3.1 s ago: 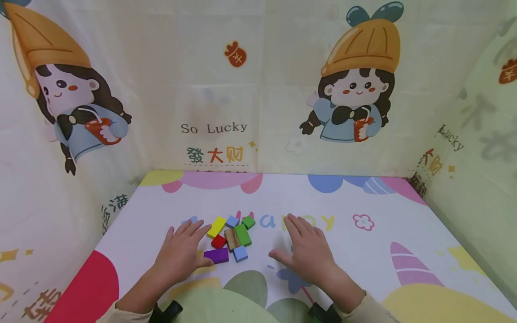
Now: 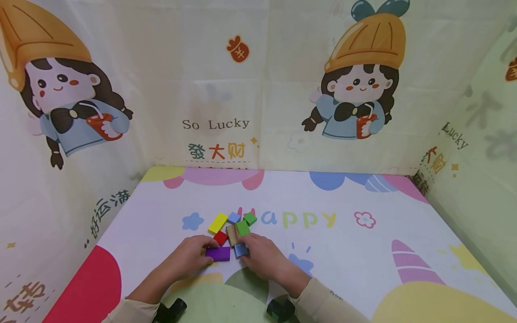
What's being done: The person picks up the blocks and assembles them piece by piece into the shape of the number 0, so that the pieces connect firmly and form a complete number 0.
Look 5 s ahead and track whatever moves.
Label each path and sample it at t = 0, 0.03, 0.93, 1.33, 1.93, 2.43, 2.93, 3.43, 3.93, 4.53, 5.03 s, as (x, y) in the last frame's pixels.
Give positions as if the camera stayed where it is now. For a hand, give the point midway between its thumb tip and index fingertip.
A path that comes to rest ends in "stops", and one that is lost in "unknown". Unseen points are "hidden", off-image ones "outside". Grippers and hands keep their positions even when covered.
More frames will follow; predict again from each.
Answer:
purple rectangular block: (218, 254) (218, 254) (218, 256) (219, 258) (219, 260) (220, 262) (222, 266) (223, 270) (224, 274) (225, 276) (226, 279)
light blue square block: (241, 250) (241, 250) (241, 252) (241, 253) (243, 257) (245, 258) (245, 260) (245, 260) (245, 262) stops
left hand: (214, 259) (214, 259) (214, 259) (216, 262) (216, 266) (217, 267) (218, 271) (220, 275) (221, 279) (222, 282) (223, 285)
right hand: (237, 255) (237, 255) (238, 255) (240, 255) (242, 258) (245, 261) (245, 261) stops

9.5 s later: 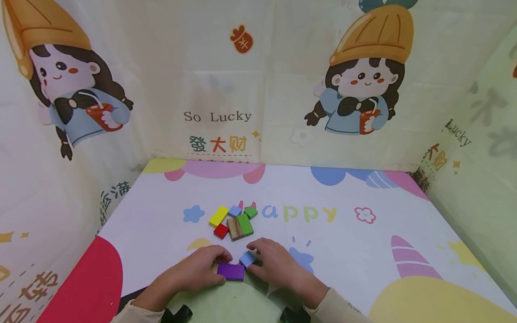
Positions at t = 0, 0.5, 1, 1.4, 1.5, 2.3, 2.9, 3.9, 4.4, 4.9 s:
left hand: (228, 276) (228, 273) (227, 262) (225, 251) (225, 250) (221, 238) (222, 234) (219, 235) stops

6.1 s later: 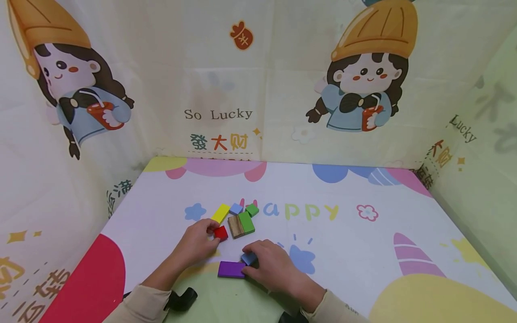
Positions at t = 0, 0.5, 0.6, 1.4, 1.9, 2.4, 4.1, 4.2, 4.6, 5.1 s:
red square block: (221, 233) (219, 237) (219, 238) (219, 242) (219, 244) (220, 247) (219, 254) stops
left hand: (216, 238) (215, 241) (215, 242) (216, 246) (216, 250) (216, 252) (216, 260) stops

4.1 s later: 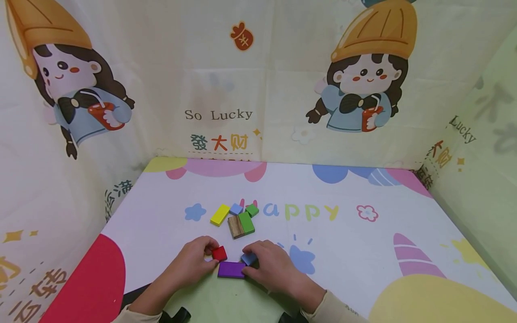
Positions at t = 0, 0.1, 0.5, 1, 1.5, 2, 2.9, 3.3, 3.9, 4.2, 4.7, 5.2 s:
left hand: (216, 260) (216, 260) (216, 261) (216, 262) (216, 262) (216, 262) (215, 253) (217, 243) (216, 232) (217, 224) (219, 219) (221, 214)

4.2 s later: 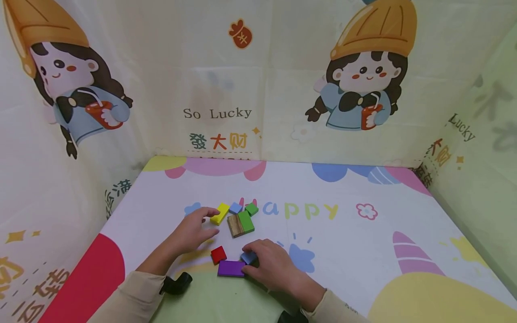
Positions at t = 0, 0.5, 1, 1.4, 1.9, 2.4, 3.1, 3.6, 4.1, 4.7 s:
left hand: (217, 223) (218, 219) (220, 214) (221, 212) (221, 212) (219, 213) (214, 216) (216, 217) stops

